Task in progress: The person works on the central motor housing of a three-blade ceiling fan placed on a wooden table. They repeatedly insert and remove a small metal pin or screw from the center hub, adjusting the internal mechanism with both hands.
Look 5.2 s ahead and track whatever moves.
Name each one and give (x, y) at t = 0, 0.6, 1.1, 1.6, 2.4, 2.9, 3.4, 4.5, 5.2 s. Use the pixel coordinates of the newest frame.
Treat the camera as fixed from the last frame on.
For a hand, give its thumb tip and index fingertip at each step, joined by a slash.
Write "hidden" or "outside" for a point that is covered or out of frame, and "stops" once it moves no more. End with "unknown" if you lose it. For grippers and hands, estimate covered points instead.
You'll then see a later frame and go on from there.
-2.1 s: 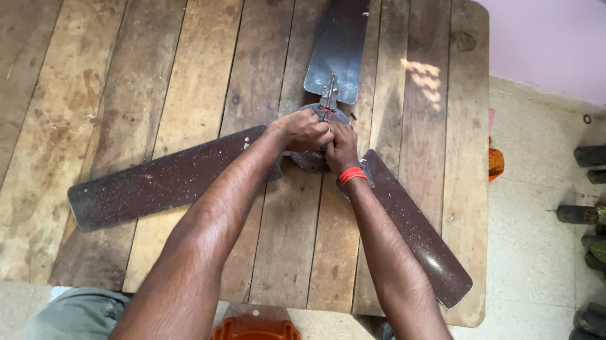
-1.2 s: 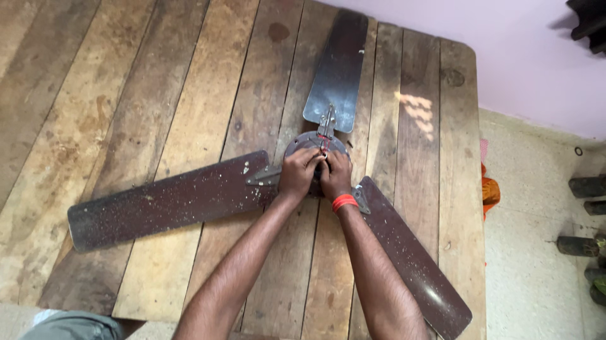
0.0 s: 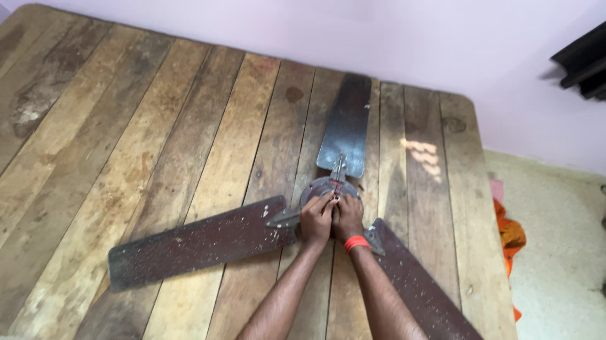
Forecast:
small screwdriver: hidden (313, 198) (326, 198) (329, 201) (331, 205) hidden hidden (332, 205) (330, 207)
left hand: (332, 200)/(331, 192) (317, 195)/(314, 192) (323, 200)/(325, 191) (326, 202)/(330, 193) (335, 202)/(332, 198) (328, 208)/(334, 201) (325, 205)/(323, 201) (328, 210)/(325, 199) (328, 212)/(324, 207)
right hand: (333, 205)/(333, 200) (333, 205)/(337, 203) (333, 205)/(335, 202) (330, 215)/(333, 201) (333, 212)/(334, 200) (327, 211)/(331, 201) (324, 213)/(333, 201) (338, 206)/(346, 197) (334, 204)/(342, 202)

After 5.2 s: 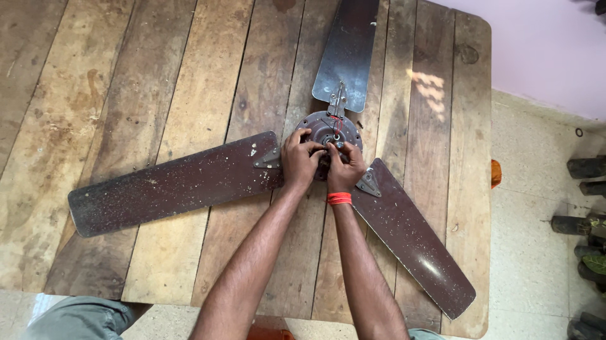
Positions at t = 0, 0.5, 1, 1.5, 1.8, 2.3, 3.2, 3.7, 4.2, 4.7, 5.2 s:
left hand: (324, 152)/(320, 146) (323, 149)/(321, 147) (323, 148)/(322, 146) (324, 153)/(322, 146) (323, 157)/(323, 143) (322, 160)/(321, 150) (323, 162)/(323, 151) (324, 162)/(324, 151) (324, 163)/(323, 153) (322, 174)/(315, 154) (329, 208)/(316, 175)
right hand: (331, 144)/(341, 143) (326, 140)/(332, 142) (324, 142)/(335, 163) (331, 147)/(341, 152) (332, 146)/(348, 146) (333, 146)/(344, 162) (330, 149)/(344, 159) (331, 148)/(347, 153) (330, 152)/(345, 150) (331, 146)/(339, 150) (324, 145)/(326, 140)

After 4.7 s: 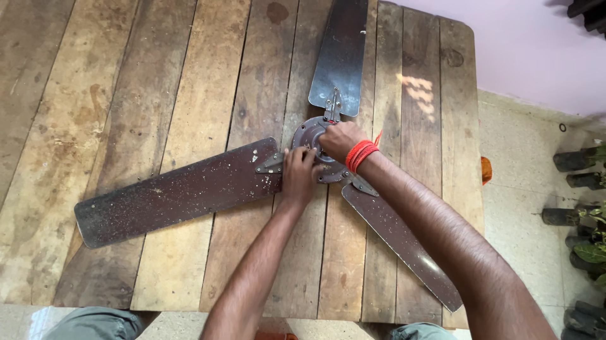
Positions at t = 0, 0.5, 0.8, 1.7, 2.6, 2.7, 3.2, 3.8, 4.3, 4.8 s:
small screwdriver: hidden (326, 136) (331, 141) (350, 150) (326, 155) (325, 151) (324, 155) (326, 160) stops
left hand: (321, 169)/(314, 150) (330, 202)/(316, 171) (330, 201)/(316, 171) (331, 203)/(318, 171) (324, 203)/(317, 173) stops
right hand: (329, 142)/(337, 145) (323, 141)/(325, 135) (330, 140)/(336, 136) (347, 151)/(345, 147) (317, 146)/(323, 157) (317, 147)/(321, 156) (312, 150)/(326, 152) (315, 151)/(325, 158) (324, 151)/(326, 161) (321, 149)/(328, 155)

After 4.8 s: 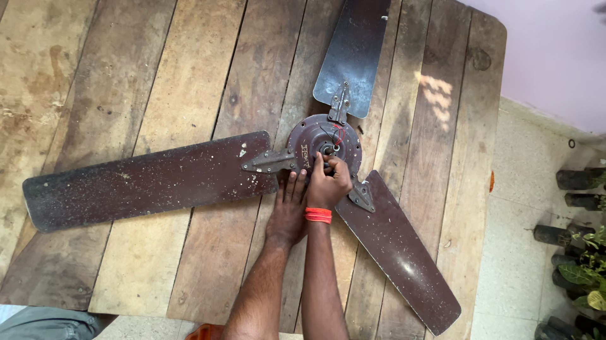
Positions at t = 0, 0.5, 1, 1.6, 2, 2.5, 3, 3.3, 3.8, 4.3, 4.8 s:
small screwdriver: (328, 167) (326, 169) (330, 171) (359, 168) (377, 167) (398, 165) (334, 165) (330, 162) (352, 168) (305, 187) (275, 172)
small dark screw: hidden hidden (326, 151) (377, 155) (372, 154) (363, 155) stops
left hand: (312, 210)/(311, 178) (316, 210)/(310, 177) (313, 211)/(309, 178) (321, 213)/(309, 179) (320, 213)/(311, 178) (320, 212)/(310, 177) (315, 212)/(306, 176) (315, 213)/(307, 177) (316, 213)/(306, 179) (296, 192)/(295, 173) (280, 179)/(277, 171)
right hand: (320, 154)/(327, 163) (317, 158)/(326, 169) (327, 154)/(328, 170) (381, 150)/(384, 157) (375, 150)/(378, 153) (402, 159)/(405, 155) (324, 160)/(333, 155) (323, 159)/(332, 152) (344, 162)/(345, 160) (303, 189)/(312, 181) (284, 197)/(288, 193)

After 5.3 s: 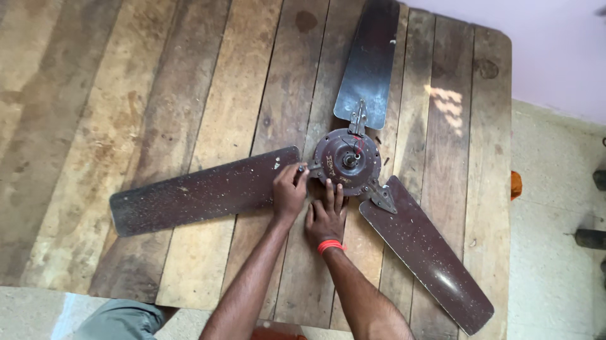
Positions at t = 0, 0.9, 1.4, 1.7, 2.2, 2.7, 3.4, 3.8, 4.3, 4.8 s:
small screwdriver: (300, 171) (312, 160) (314, 160) (317, 163) (320, 159) (316, 158) (319, 162) (324, 155) (320, 160) (316, 159)
left hand: (305, 170)/(304, 164) (308, 163)/(316, 143) (316, 159)/(320, 139) (315, 162)/(323, 143) (317, 162)/(323, 153) (326, 160)/(317, 146) (318, 162)/(319, 155) (327, 157)/(324, 150) (320, 160)/(322, 153) (314, 160)/(318, 150)

